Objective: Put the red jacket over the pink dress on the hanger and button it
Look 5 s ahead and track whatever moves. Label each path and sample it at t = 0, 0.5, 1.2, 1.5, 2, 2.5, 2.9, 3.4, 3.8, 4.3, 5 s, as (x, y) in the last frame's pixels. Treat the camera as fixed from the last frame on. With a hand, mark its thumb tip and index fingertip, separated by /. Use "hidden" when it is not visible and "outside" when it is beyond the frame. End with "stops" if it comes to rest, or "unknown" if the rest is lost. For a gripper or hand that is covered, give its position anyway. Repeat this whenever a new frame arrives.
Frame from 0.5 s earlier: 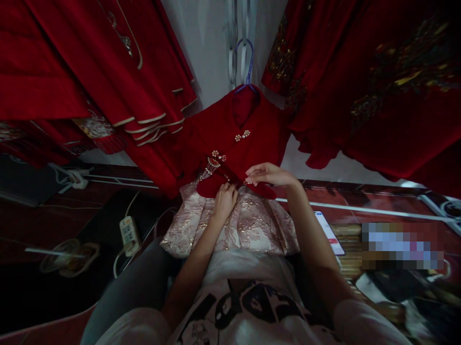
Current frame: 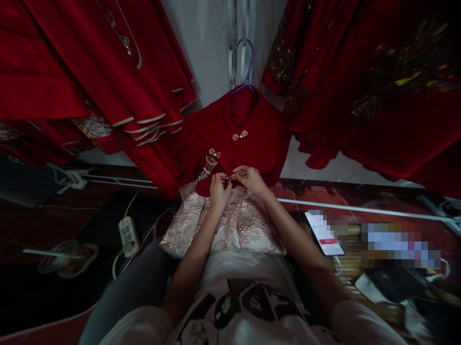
red jacket with flower buttons: (238, 143) (237, 142) (237, 144) (238, 143) (237, 142) (238, 142) (238, 143) (239, 144) (242, 145) (247, 145) (247, 142)
left hand: (229, 182)/(227, 177) (229, 179)/(226, 176) (228, 180)/(228, 177) (221, 178)/(217, 172) (229, 180)/(226, 177) (230, 180)/(225, 180) (220, 163)/(219, 161) (217, 156)/(218, 156) (236, 149)/(235, 144) (246, 140)/(246, 138) (222, 123)/(216, 106)
right hand: (233, 176)/(233, 173) (232, 174)/(230, 172) (232, 175)/(231, 172) (244, 164)/(244, 161) (237, 174)/(237, 171) (231, 180)/(231, 177) (244, 182)/(241, 179) (243, 184)/(240, 181) (250, 186)/(246, 184) (255, 185)/(250, 183) (238, 120)/(252, 109)

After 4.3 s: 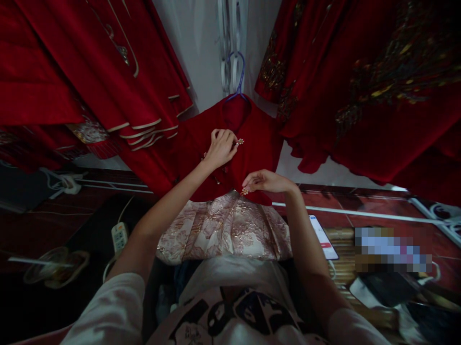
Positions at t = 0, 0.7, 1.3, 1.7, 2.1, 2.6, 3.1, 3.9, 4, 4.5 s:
red jacket with flower buttons: (233, 151) (233, 148) (229, 125) (229, 136) (235, 151) stops
pink brocade dress: (227, 222) (227, 222) (227, 222) (227, 222) (228, 202) (227, 209) stops
left hand: (238, 146)/(238, 143) (215, 129)/(208, 112) (182, 124)/(183, 122) (188, 149)/(191, 141) (195, 118)/(195, 119) (197, 151)/(193, 155) (239, 152)/(236, 154) (231, 156)/(228, 159) (230, 155)/(228, 158) (229, 152)/(226, 155)
right hand: (246, 189)/(242, 187) (231, 126)/(244, 116) (272, 114)/(273, 119) (272, 120)/(277, 131) (277, 120)/(281, 125) (284, 143)/(287, 147) (270, 117)/(270, 118) (300, 127)/(303, 132) (300, 127)/(302, 133) (296, 130)/(300, 135)

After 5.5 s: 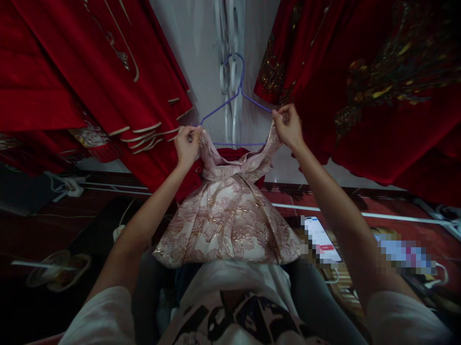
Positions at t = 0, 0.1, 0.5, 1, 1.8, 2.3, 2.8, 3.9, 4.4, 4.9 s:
red jacket with flower buttons: (233, 153) (233, 153) (233, 153) (233, 153) (233, 153) (233, 153) (215, 152) (208, 144) (206, 142) (225, 137)
pink brocade dress: (230, 206) (230, 206) (229, 206) (226, 205) (226, 207) (224, 208) (225, 207) (223, 210) (218, 212) (218, 212)
left hand: (200, 130)/(201, 135) (188, 129)/(189, 135) (176, 140)/(178, 146) (195, 120)/(195, 125) (191, 156)/(188, 154) (189, 154)/(191, 151) (183, 133)/(184, 133) (208, 110)/(208, 111) (208, 127)/(208, 130) (211, 127)/(211, 129)
right hand: (275, 111)/(275, 110) (274, 112)/(274, 111) (273, 111)/(274, 110) (273, 111)/(275, 113) (272, 112)/(276, 117) (271, 113)/(274, 117) (269, 116)/(272, 115) (267, 116)/(269, 124) unknown

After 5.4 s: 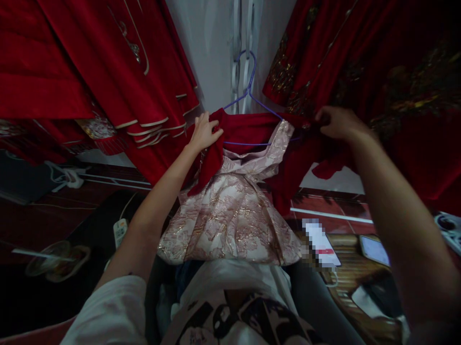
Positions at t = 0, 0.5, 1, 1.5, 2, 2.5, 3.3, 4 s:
red jacket with flower buttons: (243, 133) (244, 133) (240, 138) (240, 146) (239, 146) (240, 145) (240, 150) (239, 151)
left hand: (222, 129)/(219, 130) (224, 134)/(219, 133) (234, 143)/(233, 142) (234, 155)/(233, 150) (238, 156)/(240, 153) (239, 155)/(240, 154) (236, 159)/(245, 159) (230, 175)/(231, 175)
right hand: (320, 129)/(315, 122) (280, 130)/(288, 117) (261, 118)/(257, 130) (244, 146)/(243, 141) (243, 147)/(243, 145) (242, 151)/(243, 144) (248, 164)/(253, 154) (232, 175)/(236, 166)

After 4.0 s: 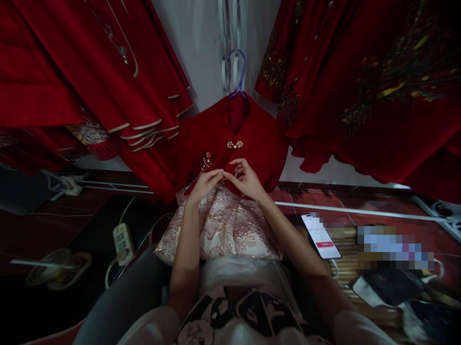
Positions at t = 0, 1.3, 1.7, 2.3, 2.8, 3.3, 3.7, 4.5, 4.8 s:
left hand: (224, 173)/(226, 173) (214, 164)/(210, 157) (213, 163)/(212, 156) (215, 158)/(214, 156) (209, 170)/(210, 165) (204, 177)/(202, 175) (216, 186)/(213, 183) (218, 189)/(217, 186) (220, 187)/(217, 187)
right hand: (227, 173)/(231, 164) (221, 162)/(220, 159) (218, 157)/(217, 154) (219, 156)/(217, 154) (234, 171)/(232, 167) (232, 180)/(234, 174) (236, 188)/(237, 182) (223, 183)/(223, 181) (221, 183)/(222, 181)

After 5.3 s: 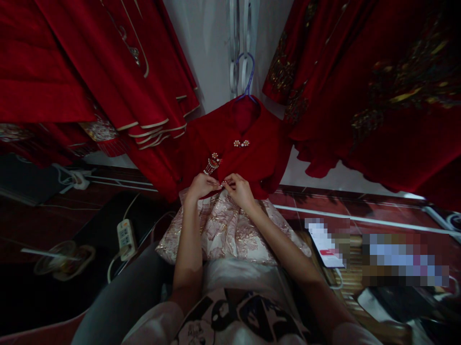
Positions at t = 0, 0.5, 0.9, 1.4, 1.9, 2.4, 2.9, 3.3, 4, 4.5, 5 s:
left hand: (222, 188)/(220, 186) (223, 187)/(222, 185) (226, 184)/(221, 184) (220, 184)/(217, 184) (217, 187)/(217, 185) (219, 185)/(216, 184) (222, 181)/(215, 181) (220, 183)/(213, 184) (224, 185)/(218, 184) (222, 188)/(217, 188) (230, 199)/(230, 196)
right hand: (225, 183)/(224, 182) (225, 183)/(226, 180) (228, 185)/(227, 181) (222, 185)/(226, 181) (220, 186)/(223, 181) (220, 189)/(220, 181) (224, 187)/(221, 177) (222, 189)/(218, 179) (227, 185)/(228, 180) (226, 189)/(225, 182) (236, 196)/(233, 191)

